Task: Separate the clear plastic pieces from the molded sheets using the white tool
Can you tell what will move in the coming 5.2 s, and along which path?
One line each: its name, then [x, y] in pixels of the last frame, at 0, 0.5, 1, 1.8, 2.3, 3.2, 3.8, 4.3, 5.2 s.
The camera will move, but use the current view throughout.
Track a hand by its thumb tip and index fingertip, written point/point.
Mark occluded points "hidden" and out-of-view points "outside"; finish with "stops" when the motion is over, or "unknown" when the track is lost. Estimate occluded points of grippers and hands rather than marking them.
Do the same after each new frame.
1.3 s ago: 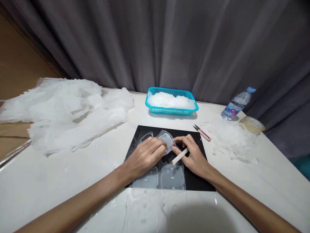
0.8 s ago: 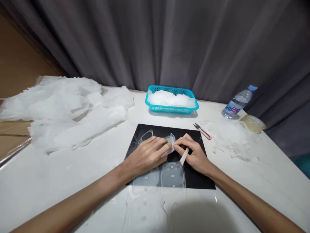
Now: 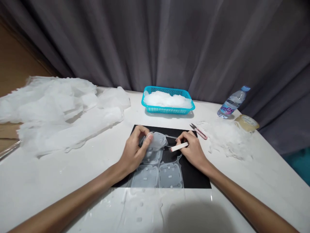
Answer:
white flat stick tool: [179, 147] [179, 160] [173, 168] [173, 167] [181, 155] [177, 167] [173, 167] [183, 150] [184, 177]
clear rounded-square plastic piece: [156, 142] [158, 144] [159, 150] [161, 152] [152, 136] [157, 154] [155, 148] [152, 143] [164, 156]
left hand: [151, 135]/[150, 138] [167, 147]/[163, 138] [168, 149]/[164, 150] [169, 148]/[168, 153] [152, 125]/[151, 130] [167, 149]/[164, 150] [159, 138]/[157, 142] [157, 134]/[155, 137] [166, 147]/[164, 151]
right hand: [179, 142]/[178, 145] [171, 148]/[166, 144] [171, 150]/[166, 149] [173, 148]/[170, 151] [181, 142]/[180, 145] [170, 150]/[167, 150] [174, 147]/[172, 150] [182, 136]/[180, 133] [175, 154]/[172, 155]

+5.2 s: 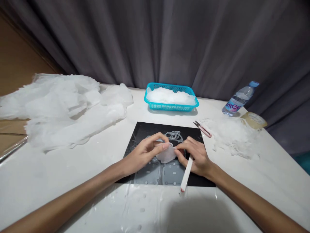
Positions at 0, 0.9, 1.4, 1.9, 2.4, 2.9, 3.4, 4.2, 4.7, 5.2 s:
white flat stick tool: [186, 175] [182, 173] [185, 169] [183, 167] [181, 165] [184, 169] [185, 168] [182, 168] [184, 171] [185, 173]
clear rounded-square plastic piece: [166, 153] [171, 151] [168, 151] [169, 147] [169, 145] [166, 150] [170, 146] [172, 148] stops
left hand: [169, 144]/[167, 148] [172, 151]/[169, 153] [167, 143]/[163, 146] [168, 144]/[164, 145] [168, 148]/[168, 148] [169, 148]/[170, 143] [168, 145]/[167, 144] [166, 149]/[165, 151] stops
right hand: [178, 151]/[175, 153] [178, 150]/[175, 147] [174, 150]/[174, 142] [178, 146]/[174, 140] [179, 144]/[176, 142] [177, 147]/[175, 147] [178, 149]/[177, 150] [175, 148]/[172, 145] [175, 152]/[173, 150] [175, 154]/[175, 152]

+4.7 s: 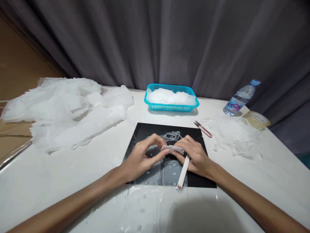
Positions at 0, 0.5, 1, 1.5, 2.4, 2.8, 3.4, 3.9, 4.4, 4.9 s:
clear rounded-square plastic piece: [172, 150] [173, 150] [173, 151] [173, 152] [168, 148] [168, 148] [168, 148] [168, 149] [167, 152] [165, 150]
left hand: [168, 151]/[165, 149] [167, 151]/[166, 147] [166, 156]/[168, 153] [165, 156]/[169, 152] [162, 148]/[164, 146] [164, 151]/[166, 148] [164, 152]/[169, 148] [164, 153]/[166, 150] [163, 154]/[165, 152] [163, 151]/[165, 150]

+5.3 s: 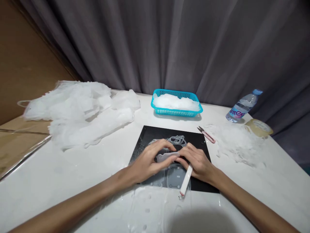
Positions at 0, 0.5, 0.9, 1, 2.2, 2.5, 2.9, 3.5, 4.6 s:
white flat stick tool: [186, 180] [189, 181] [187, 180] [187, 179] [185, 172] [188, 174] [184, 170] [188, 173] [189, 174]
left hand: [174, 157]/[174, 152] [174, 154]/[176, 150] [175, 156]/[176, 149] [174, 156]/[176, 150] [174, 150]/[174, 152] [174, 148]/[172, 150] [171, 144]/[170, 147] [171, 145]/[168, 149] [171, 149]/[167, 153]
right hand: [178, 158]/[176, 157] [179, 159]/[177, 160] [178, 158]/[178, 160] [178, 158]/[177, 158] [179, 153]/[178, 152] [182, 150]/[178, 150] [177, 153]/[181, 153] [184, 151]/[181, 155] [185, 152]/[182, 156]

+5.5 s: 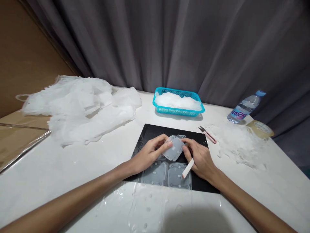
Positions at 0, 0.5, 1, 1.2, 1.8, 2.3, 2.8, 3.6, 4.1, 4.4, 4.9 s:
white flat stick tool: [188, 168] [189, 167] [190, 169] [191, 171] [192, 172] [192, 173] [188, 175] [187, 170] [201, 127] [186, 106] [207, 122]
clear rounded-square plastic piece: [173, 148] [175, 148] [175, 151] [174, 152] [173, 152] [173, 153] [172, 148] [175, 148] [195, 119] [188, 97] hidden
left hand: [173, 143]/[170, 149] [173, 145]/[174, 145] [175, 148]/[172, 148] [175, 148]/[172, 149] [175, 147]/[171, 149] [174, 145]/[171, 146] [172, 139]/[171, 143] [172, 138]/[169, 145] [176, 156]/[173, 151] [177, 170]/[175, 154] [164, 160]/[167, 144]
right hand: [184, 147]/[181, 142] [187, 145]/[184, 146] [186, 146]/[184, 147] [186, 148]/[184, 149] [186, 149]/[184, 150] [185, 149]/[184, 151] [179, 157]/[179, 140] [182, 152]/[183, 137] [197, 117]/[199, 109] [190, 98]/[187, 94] [201, 109]/[189, 113]

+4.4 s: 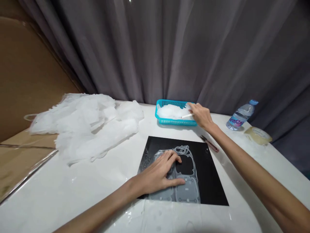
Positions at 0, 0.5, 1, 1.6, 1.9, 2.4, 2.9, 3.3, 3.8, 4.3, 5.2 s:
white flat stick tool: [188, 116] [210, 132] [192, 173] [189, 180] [189, 185] [191, 185] [194, 185] [199, 158] [196, 182] [177, 183] [183, 182]
clear rounded-square plastic piece: [162, 159] [162, 159] [162, 159] [162, 159] [162, 159] [162, 159] [166, 159] [166, 154] [162, 154] [161, 160] [163, 162]
clear molded plastic sheet: [174, 189] [174, 189] [175, 191] [175, 191] [175, 191] [175, 191] [173, 187] [171, 183] [172, 181] [172, 183] [173, 185]
left hand: [186, 182]/[182, 165] [173, 173]/[173, 156] [165, 185]/[173, 157] [166, 185]/[174, 157] [167, 185]/[174, 158] [168, 185]/[174, 156] [168, 185]/[173, 147] [170, 173]/[169, 139] [172, 157]/[164, 156] [171, 158]/[169, 160] [171, 159]/[168, 151]
right hand: [191, 109]/[188, 105] [203, 121]/[192, 124] [170, 176]/[170, 175] [170, 178]/[168, 179] [170, 180]/[166, 179] [172, 181]/[168, 180] [176, 160]/[170, 157] [178, 151]/[172, 150] [183, 153]/[173, 145] [174, 162]/[170, 162] [174, 163]/[168, 153]

